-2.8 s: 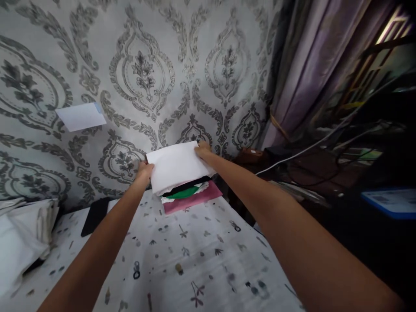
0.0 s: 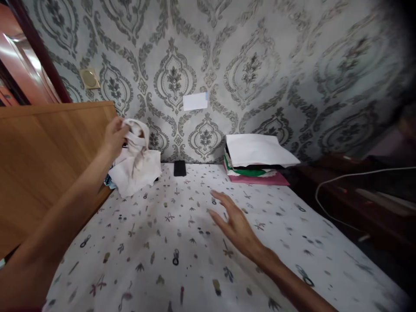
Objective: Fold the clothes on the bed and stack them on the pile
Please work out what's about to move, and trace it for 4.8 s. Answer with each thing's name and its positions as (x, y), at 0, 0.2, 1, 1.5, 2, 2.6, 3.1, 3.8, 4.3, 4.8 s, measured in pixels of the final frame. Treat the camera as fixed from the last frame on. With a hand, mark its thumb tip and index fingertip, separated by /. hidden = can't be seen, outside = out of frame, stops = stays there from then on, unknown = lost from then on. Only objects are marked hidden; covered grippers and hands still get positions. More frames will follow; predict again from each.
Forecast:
white T-shirt with navy stripes: (136, 146) (175, 189) (308, 210) (323, 218) (213, 245) (212, 241) (210, 278) (202, 258) (194, 263) (188, 264)
left hand: (140, 129)/(141, 130) (183, 171)/(184, 172) (170, 226)/(171, 228) (155, 216)/(156, 201) (165, 214)/(163, 208) (159, 218)/(160, 215) (150, 241)/(150, 234) (150, 194)/(145, 192) (146, 208)/(142, 210) unknown
right hand: (211, 212)/(210, 194) (182, 198)/(189, 172) (370, 200)/(396, 203) unknown

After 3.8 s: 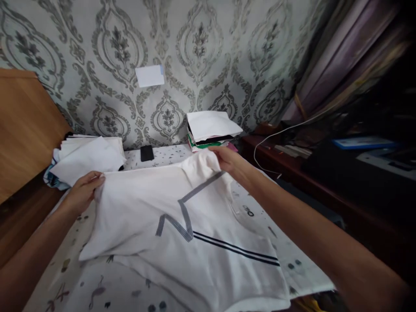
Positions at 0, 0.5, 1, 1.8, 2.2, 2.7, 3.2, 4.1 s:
white T-shirt with navy stripes: (179, 227) (172, 230) (168, 235) (177, 233) (196, 212) (202, 216) (201, 224) (193, 226)
left hand: (109, 179)/(104, 179) (110, 197)/(106, 200) unknown
right hand: (204, 150)/(208, 151) (217, 192)/(218, 191) (243, 246)/(245, 243) unknown

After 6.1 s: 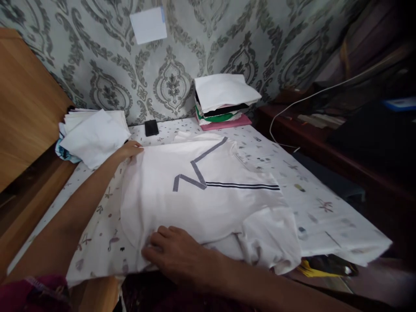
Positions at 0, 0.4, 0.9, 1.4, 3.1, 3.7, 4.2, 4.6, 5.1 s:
white T-shirt with navy stripes: (198, 189) (198, 189) (197, 190) (195, 191) (193, 191) (193, 193) (200, 199) (191, 192) (195, 194)
right hand: (152, 262)/(148, 257) (136, 244)/(136, 246) (128, 248)/(132, 255) (143, 174)/(141, 174) (138, 259)/(133, 263) (125, 283)/(119, 273) (254, 248)/(244, 239) (301, 273)/(285, 270) (297, 224)/(293, 232)

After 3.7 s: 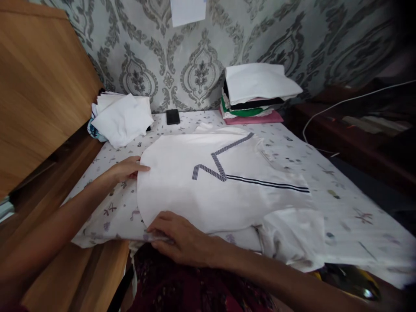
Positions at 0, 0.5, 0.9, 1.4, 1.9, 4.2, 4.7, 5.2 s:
white T-shirt with navy stripes: (218, 182) (232, 185) (216, 180) (220, 183) (214, 185) (212, 190) (216, 192) (208, 195)
right hand: (152, 247)/(146, 238) (288, 239)/(276, 229) (333, 275)/(309, 271) (338, 227)/(329, 236) (226, 124)/(221, 124) (262, 138)/(263, 141) (252, 137)/(249, 134) (258, 138)/(257, 133)

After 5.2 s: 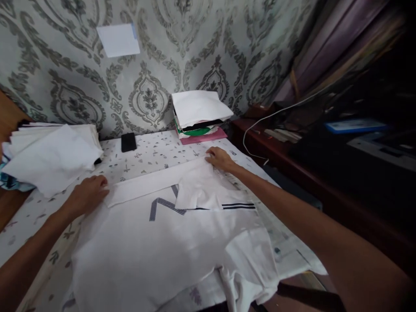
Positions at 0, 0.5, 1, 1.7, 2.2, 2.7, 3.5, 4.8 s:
white T-shirt with navy stripes: (172, 227) (169, 224) (173, 231) (172, 235) (166, 236) (165, 233) (166, 232) (170, 232)
right hand: (207, 157)/(206, 153) (196, 173)/(195, 161) (196, 172)/(195, 161) (294, 295)/(277, 271) (265, 307)/(252, 301) (252, 241)/(257, 251) (214, 200)/(209, 192) (223, 204)/(222, 197)

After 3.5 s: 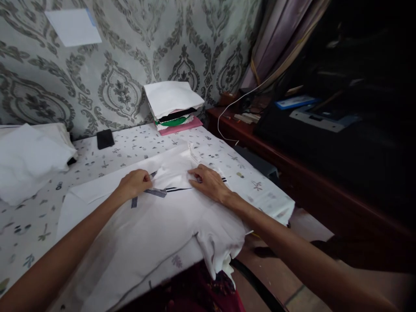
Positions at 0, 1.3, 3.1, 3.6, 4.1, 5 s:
white T-shirt with navy stripes: (150, 215) (152, 213) (148, 216) (144, 202) (146, 197) (151, 195)
left hand: (149, 185)/(148, 187) (157, 183)/(162, 188) (79, 311)/(97, 298) unknown
right hand: (192, 180)/(188, 173) (199, 181)/(198, 175) (249, 254)/(248, 259) (204, 154)/(205, 159) (217, 184)/(219, 183) (226, 187)/(224, 182)

